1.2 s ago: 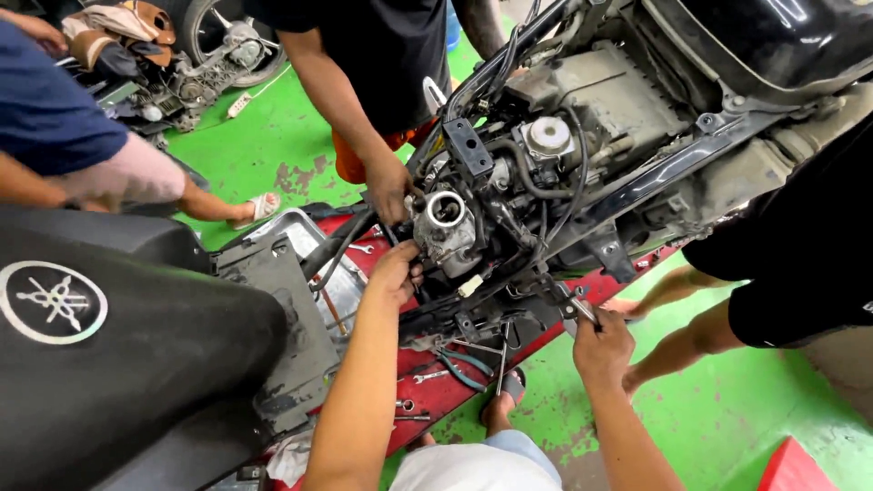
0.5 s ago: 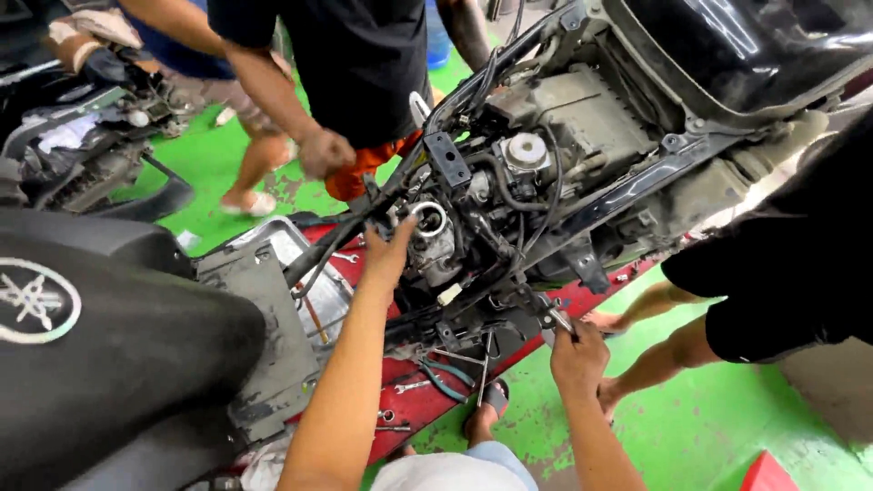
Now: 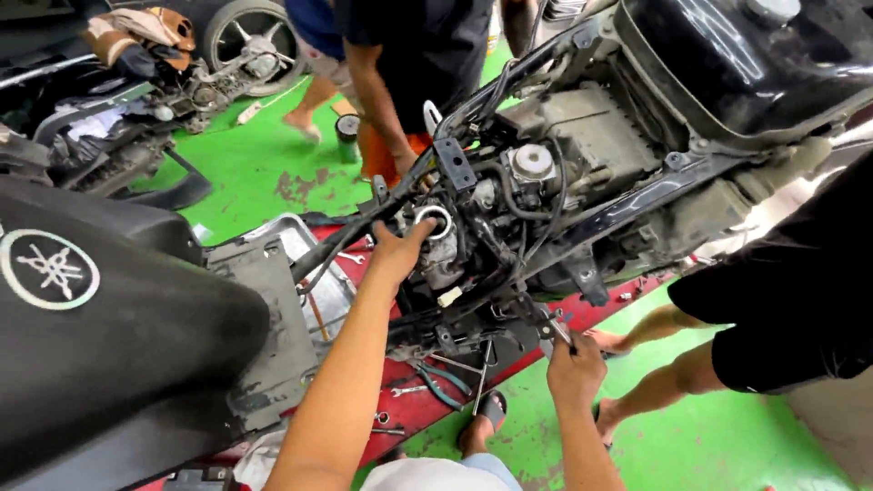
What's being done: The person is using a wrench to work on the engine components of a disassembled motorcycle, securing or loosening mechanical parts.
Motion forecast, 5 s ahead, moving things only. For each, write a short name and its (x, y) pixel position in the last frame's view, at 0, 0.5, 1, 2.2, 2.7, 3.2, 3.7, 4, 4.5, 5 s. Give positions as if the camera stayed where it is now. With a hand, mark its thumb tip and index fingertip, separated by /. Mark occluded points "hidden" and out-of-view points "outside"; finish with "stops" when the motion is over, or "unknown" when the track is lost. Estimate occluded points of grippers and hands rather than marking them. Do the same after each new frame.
silver socket wrench: (561, 334) (561, 332) (559, 334) (445, 267) (451, 264) (449, 260) (446, 259) (442, 254) stops
left hand: (430, 220)/(375, 222) (433, 217)/(378, 223) (434, 220)/(386, 227) (381, 241)/(388, 206) (413, 227)/(410, 205) (420, 226)/(420, 208) (420, 224)/(425, 209) (420, 221)/(417, 208) (423, 220)/(416, 217) (422, 219)/(415, 216)
right hand: (564, 329)/(554, 340) (562, 330)/(556, 333) (561, 328)/(559, 334) (444, 291)/(437, 278) (458, 281)/(451, 272) (462, 283)/(464, 274) (447, 286)/(442, 280) (440, 271)/(432, 283) stops

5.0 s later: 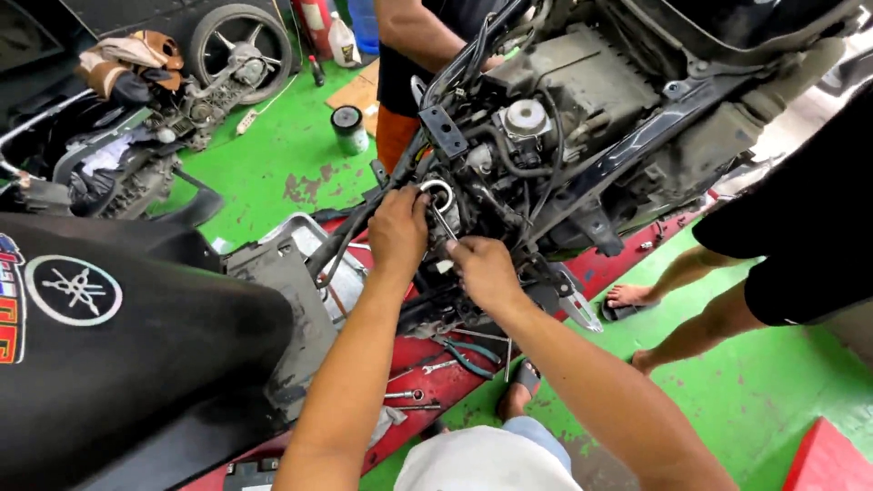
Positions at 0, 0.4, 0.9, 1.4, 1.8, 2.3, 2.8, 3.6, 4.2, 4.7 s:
silver socket wrench: (446, 228) (443, 229) (442, 232) (410, 277) (422, 273) (428, 268) stops
left hand: (425, 196)/(418, 194) (425, 196)/(418, 194) (426, 197)/(419, 194) (357, 245)/(362, 240) (403, 252)/(408, 249) (416, 238)/(419, 235) (417, 238)/(418, 233) (416, 244)/(417, 236) (418, 241)/(419, 233) (416, 239)/(419, 227)
right hand: (452, 245)/(446, 258) (452, 246)/(444, 257) (447, 252)/(440, 262) (415, 301)/(414, 298) (419, 292)/(419, 289) (424, 284)/(423, 280) (428, 280)/(426, 274) (433, 284)/(431, 277) (433, 280)/(434, 273) (429, 287)/(422, 281)

